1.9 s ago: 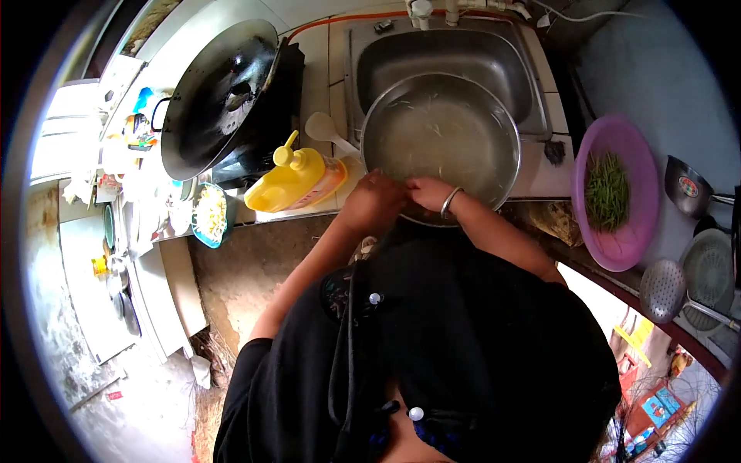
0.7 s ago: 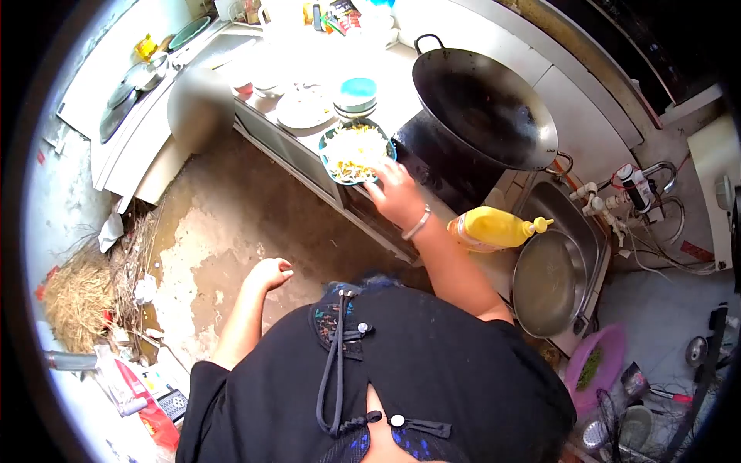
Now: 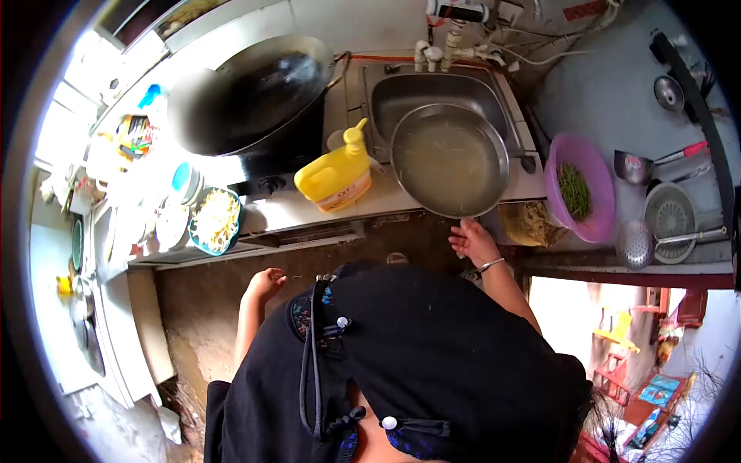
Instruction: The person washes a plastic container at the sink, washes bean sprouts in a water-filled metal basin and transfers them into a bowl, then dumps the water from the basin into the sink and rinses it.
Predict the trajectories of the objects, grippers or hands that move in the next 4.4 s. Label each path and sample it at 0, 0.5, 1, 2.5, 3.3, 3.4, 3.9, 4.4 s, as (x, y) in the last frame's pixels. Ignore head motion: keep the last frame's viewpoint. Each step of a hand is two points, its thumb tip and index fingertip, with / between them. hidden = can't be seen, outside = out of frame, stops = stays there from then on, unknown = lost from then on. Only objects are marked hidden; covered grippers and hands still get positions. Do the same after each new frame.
round metal basin: (449, 160) (450, 160) (455, 145) (491, 119) (482, 128) (479, 133) (466, 151) (464, 152)
left hand: (284, 280)/(280, 273) (308, 276)/(303, 271) (322, 269)/(317, 267) (321, 286)/(317, 281) (327, 270)/(329, 267) (330, 251)/(333, 250) (425, 195)/(436, 170) (431, 194)/(430, 184)
right hand: (459, 224)/(455, 225) (471, 207)/(463, 203) (485, 179)/(474, 178) (517, 138)/(510, 144) (518, 151)/(510, 154) (514, 158)/(505, 161) (500, 186)/(488, 188) (514, 176)/(517, 188)

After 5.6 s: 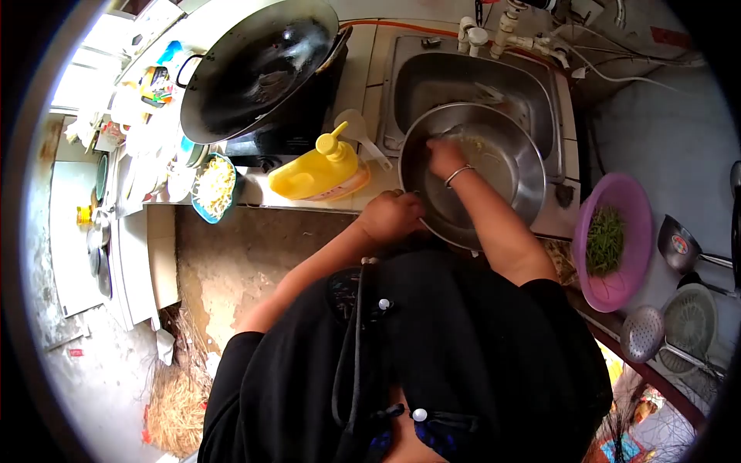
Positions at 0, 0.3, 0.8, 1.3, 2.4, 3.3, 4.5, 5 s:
round metal basin: (472, 175) (470, 176) (471, 179) (469, 179) (470, 179) (451, 184) (461, 183) (472, 162)
handful of bean sprouts: (438, 148) (462, 153) (483, 162) (437, 202) (443, 196) (235, 185) hidden hidden
left hand: (419, 226)/(419, 213) (417, 226)/(417, 213) (418, 229)/(418, 218) (416, 231)/(414, 221) (411, 229)/(416, 220) (377, 237)/(388, 220) (325, 248)/(325, 243) (332, 247)/(334, 243)
right hand: (433, 156)/(430, 150) (468, 145)/(462, 141) (477, 154)/(478, 156) (438, 209)/(433, 198) (439, 199)/(440, 195) (393, 103)/(391, 92) (464, 283)/(470, 255) (493, 223)/(497, 214)

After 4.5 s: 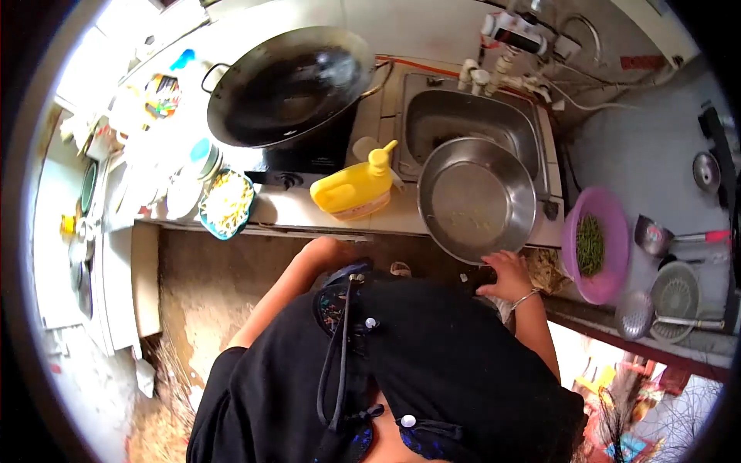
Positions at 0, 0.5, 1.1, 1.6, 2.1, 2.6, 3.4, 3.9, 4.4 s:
round metal basin: (476, 199) (485, 182) (553, 86) (493, 146) (478, 131) (458, 130) (453, 135) stops
left hand: (359, 258)/(357, 254) (360, 260)/(359, 258) (335, 271)/(339, 269) (343, 267)/(345, 264) (347, 270)/(350, 268) (341, 280)/(340, 276) (346, 285)/(339, 281) (339, 293)/(331, 287) (341, 301)/(339, 297)
right hand: (484, 284)/(486, 259) (506, 229)/(509, 221) (600, 151)/(575, 126) (542, 168)/(536, 172) (487, 166)/(494, 165) (464, 173)/(469, 172) (468, 73)/(482, 71) (470, 75)/(476, 72) (477, 79)/(475, 70)

